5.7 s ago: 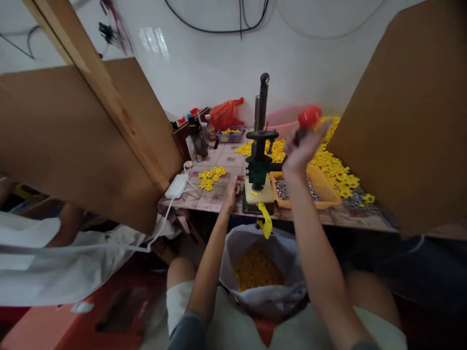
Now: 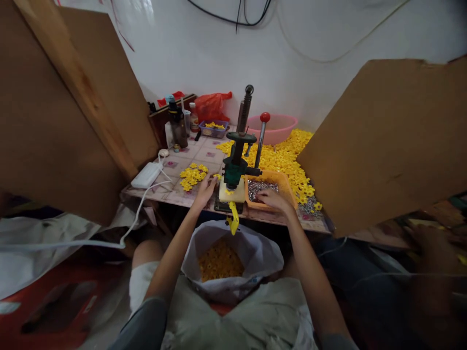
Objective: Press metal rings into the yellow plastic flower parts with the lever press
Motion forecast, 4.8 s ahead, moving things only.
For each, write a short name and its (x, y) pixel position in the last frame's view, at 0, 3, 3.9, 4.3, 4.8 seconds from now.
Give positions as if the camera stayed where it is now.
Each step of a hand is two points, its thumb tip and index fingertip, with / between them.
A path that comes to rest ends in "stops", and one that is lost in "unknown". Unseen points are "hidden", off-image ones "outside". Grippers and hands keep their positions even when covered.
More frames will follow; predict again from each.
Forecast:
yellow plastic flower: (218, 176) (228, 190) (228, 190) hidden hidden
yellow plastic flower: hidden (211, 170) (226, 192) (225, 190) (224, 183)
left hand: (217, 176)/(218, 174) (214, 174)/(214, 170) (229, 198)/(225, 193) (229, 197)/(225, 191) (226, 186)/(224, 181)

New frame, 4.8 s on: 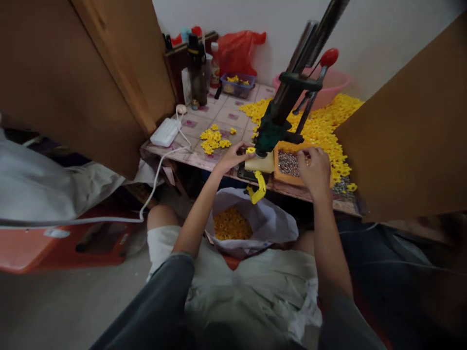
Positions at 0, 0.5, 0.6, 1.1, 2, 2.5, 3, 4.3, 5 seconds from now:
press lever with red knob: (315, 91) (315, 91) (315, 91) (315, 91) (352, 86) (313, 96) stops
yellow plastic flower: (250, 151) (251, 153) (253, 156) (253, 160) (257, 159) (257, 159) (257, 159) hidden hidden
yellow plastic flower: (233, 130) (233, 130) (233, 130) (233, 130) (233, 130) (236, 131) (248, 146) (255, 158) (257, 161)
left hand: (255, 153)/(252, 148) (258, 160)/(253, 153) (258, 162)/(253, 156) (258, 166)/(255, 160) (238, 135)/(237, 132) (242, 136)/(241, 136) (254, 151)/(251, 144) (259, 162)/(257, 153) (241, 144)/(234, 138)

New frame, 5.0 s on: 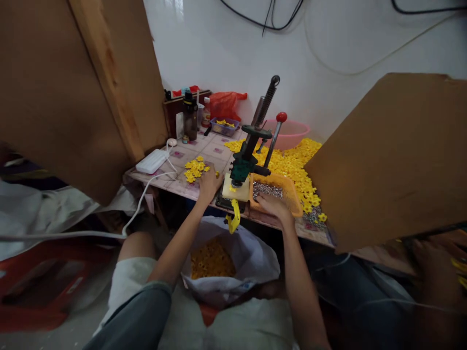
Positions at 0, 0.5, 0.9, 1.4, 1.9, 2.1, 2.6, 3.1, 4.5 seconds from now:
yellow plastic flower: (217, 174) (222, 174) (227, 177) (229, 191) (229, 190) (227, 185) (228, 187) hidden (229, 189)
left hand: (220, 175)/(214, 170) (226, 176)/(226, 172) (231, 181)/(232, 175) (232, 196)/(234, 191) (233, 195)/(233, 190) (233, 192)/(231, 188) (232, 193)/(233, 188) (229, 196)/(236, 180) (229, 179)/(228, 177)

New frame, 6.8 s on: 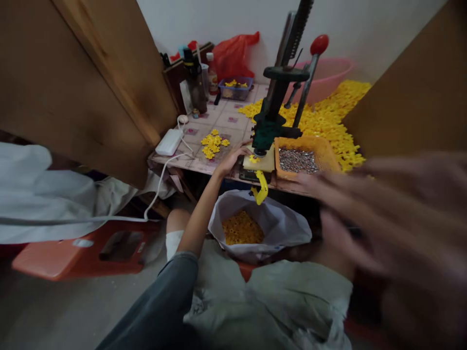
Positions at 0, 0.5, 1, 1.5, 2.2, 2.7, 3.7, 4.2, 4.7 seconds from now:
press lever with red knob: (307, 82) (307, 82) (307, 82) (307, 82) (307, 82) (343, 73) (309, 88) stops
yellow plastic flower: hidden hidden hidden (250, 150) (253, 160) (258, 160) stops
yellow plastic flower: hidden hidden hidden hidden hidden hidden (219, 143) (228, 146) (242, 144)
left hand: (246, 152)/(253, 149) (225, 166)/(228, 165) (215, 157)/(208, 150) (253, 152)/(251, 149) (256, 166)/(256, 160) (239, 148)/(238, 143) (233, 152)/(232, 150) (227, 134)/(235, 143) (246, 143)/(247, 141)
right hand: (320, 172)/(313, 171) (286, 169)/(282, 171) (287, 168)/(288, 168) (295, 156)/(296, 159) (265, 161)/(260, 156) (362, 54)/(308, 75) (291, 173)/(290, 173) (294, 165)/(296, 162) (277, 158)/(272, 158)

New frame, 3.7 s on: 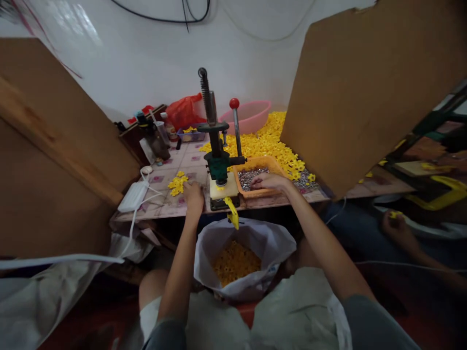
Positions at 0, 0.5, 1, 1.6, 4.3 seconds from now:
yellow plastic flower: (185, 181) (193, 181) (205, 177) (217, 182) (224, 187)
left hand: (200, 185)/(199, 184) (188, 172)/(198, 177) (207, 175)/(209, 172) (221, 185)/(221, 180) (205, 174)/(208, 176)
right hand: (254, 189)/(253, 189) (254, 181)/(255, 179) (237, 180)/(234, 181) (232, 187)/(230, 190) (252, 175)/(250, 176)

